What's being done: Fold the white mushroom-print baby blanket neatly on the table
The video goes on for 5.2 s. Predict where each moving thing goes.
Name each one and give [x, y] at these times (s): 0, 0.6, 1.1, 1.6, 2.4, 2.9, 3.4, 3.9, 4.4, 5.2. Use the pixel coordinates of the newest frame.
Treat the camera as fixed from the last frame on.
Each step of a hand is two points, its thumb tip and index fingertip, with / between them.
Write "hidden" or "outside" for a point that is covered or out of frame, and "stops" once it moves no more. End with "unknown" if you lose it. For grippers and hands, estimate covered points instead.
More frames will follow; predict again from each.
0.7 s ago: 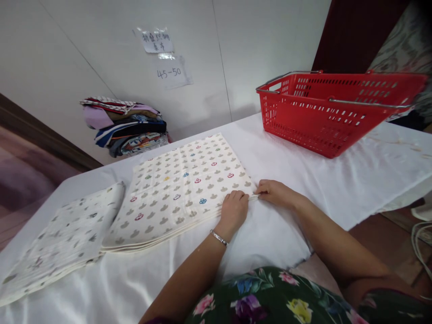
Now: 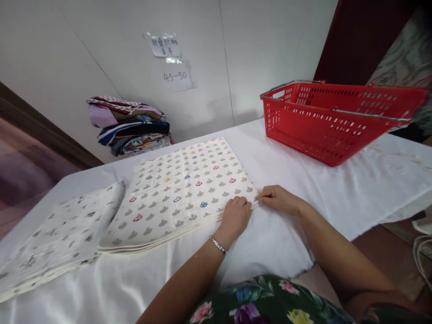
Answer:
left hand: [250, 209]/[250, 209] [246, 211]/[249, 210] [249, 212]/[249, 209] [207, 220]/[212, 218] [216, 222]/[217, 220] [216, 216]/[217, 220] [218, 221]/[220, 221] [212, 221]/[219, 220] [219, 221]/[220, 221] [226, 215]/[226, 219]
right hand: [261, 199]/[261, 205] [256, 197]/[261, 201] [253, 197]/[254, 188] [255, 199]/[254, 195] [246, 210]/[240, 207] [240, 207]/[235, 209] [241, 212]/[236, 213] [241, 211]/[235, 210] [243, 213]/[238, 214] [242, 209]/[237, 210]

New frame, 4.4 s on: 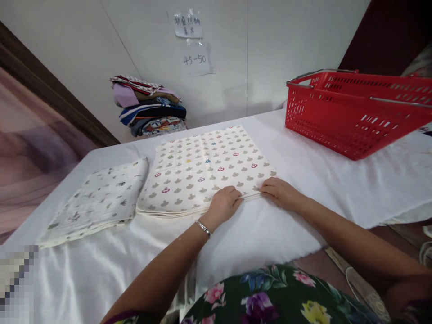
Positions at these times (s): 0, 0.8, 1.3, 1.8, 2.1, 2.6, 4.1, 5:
left hand: [240, 199]/[241, 199] [247, 194]/[246, 198] [248, 195]/[250, 197] [250, 197]/[250, 196] [250, 196]/[251, 196] [249, 195]/[252, 196] [244, 201]/[251, 202] [249, 205]/[252, 204]
right hand: [264, 193]/[258, 194] [263, 189]/[257, 190] [263, 194]/[256, 192] [268, 191]/[260, 192] [267, 192]/[260, 190] [276, 189]/[268, 188] [279, 190]/[271, 191] [263, 201]/[256, 184]

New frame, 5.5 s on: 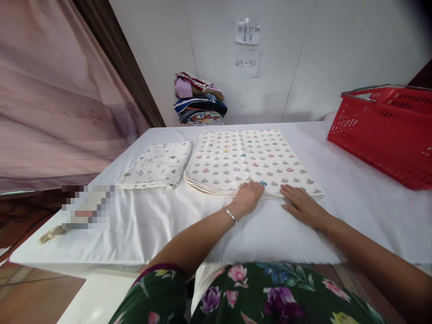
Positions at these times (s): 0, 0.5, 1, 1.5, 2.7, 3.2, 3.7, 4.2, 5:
left hand: [257, 194]/[261, 194] [248, 197]/[253, 196] [251, 198]/[253, 197] [230, 193]/[231, 195] [210, 202]/[218, 198] [189, 193]/[195, 187] [190, 189]/[192, 190] [193, 191]/[194, 189] [191, 180]/[191, 186]
right hand: [285, 207]/[279, 190] [285, 206]/[278, 194] [259, 210]/[252, 192] [258, 212]/[250, 194] [248, 212]/[239, 192] [227, 214]/[217, 196] [226, 214]/[218, 197] [223, 209]/[215, 196] [194, 185]/[194, 191]

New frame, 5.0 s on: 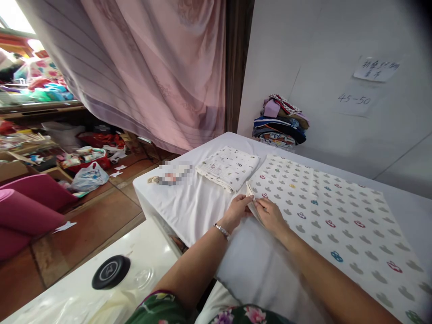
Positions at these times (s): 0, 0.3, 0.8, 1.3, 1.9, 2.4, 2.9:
left hand: [254, 196]/[251, 200] [254, 198]/[252, 200] [246, 201]/[244, 200] [246, 196]/[244, 201] [243, 202]/[243, 202] [242, 203]/[240, 197] [241, 202]/[238, 196]
right hand: [256, 202]/[252, 207] [257, 199]/[252, 204] [251, 203]/[247, 206] [248, 205]/[245, 208] [281, 241]/[270, 237] [287, 244]/[277, 243] [268, 236]/[261, 229]

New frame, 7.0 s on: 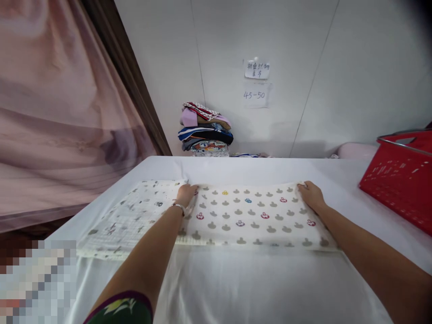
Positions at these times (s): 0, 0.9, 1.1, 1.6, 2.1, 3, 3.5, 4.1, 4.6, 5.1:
white mushroom-print baby blanket: [253, 214] [253, 216] [252, 216] [247, 216] [267, 237] [264, 236] [278, 234] [307, 238] [315, 243] [316, 242]
left hand: [195, 187]/[195, 191] [193, 195]/[192, 194] [193, 195]/[190, 194] [190, 205]/[181, 204] [208, 223]/[200, 220] [208, 211]/[204, 215] [209, 226]/[201, 223] [230, 228]/[222, 221] [232, 214]/[232, 225] [232, 223]/[228, 233]
right hand: [300, 185]/[301, 189] [296, 188]/[298, 191] [297, 190]/[300, 190] [313, 211]/[317, 216] [354, 222]/[358, 225] [336, 201]/[337, 204] [353, 226]/[362, 230] [344, 217]/[341, 208] [240, 214]/[232, 207] [236, 219]/[230, 212]

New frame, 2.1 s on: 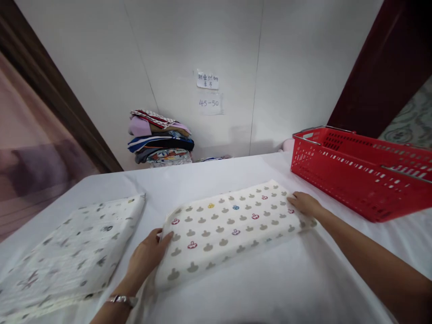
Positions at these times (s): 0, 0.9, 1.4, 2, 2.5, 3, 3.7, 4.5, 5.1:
white mushroom-print baby blanket: [229, 229] [228, 229] [238, 224] [259, 219] [262, 220] [263, 219] [265, 222] [264, 217] [260, 219]
left hand: [171, 233]/[164, 233] [171, 222]/[167, 227] [173, 236]/[165, 236] [194, 231]/[187, 227] [195, 218]/[197, 228] [196, 226]/[194, 237] [202, 258]/[194, 274] [194, 243]/[191, 252] [198, 210]/[198, 218]
right hand: [288, 198]/[292, 199] [278, 185]/[279, 187] [288, 201]/[295, 202] [281, 195]/[280, 189] [203, 215]/[195, 211] [201, 221]/[194, 216] [204, 228]/[198, 216] [202, 232]/[196, 223] [234, 194]/[231, 193]

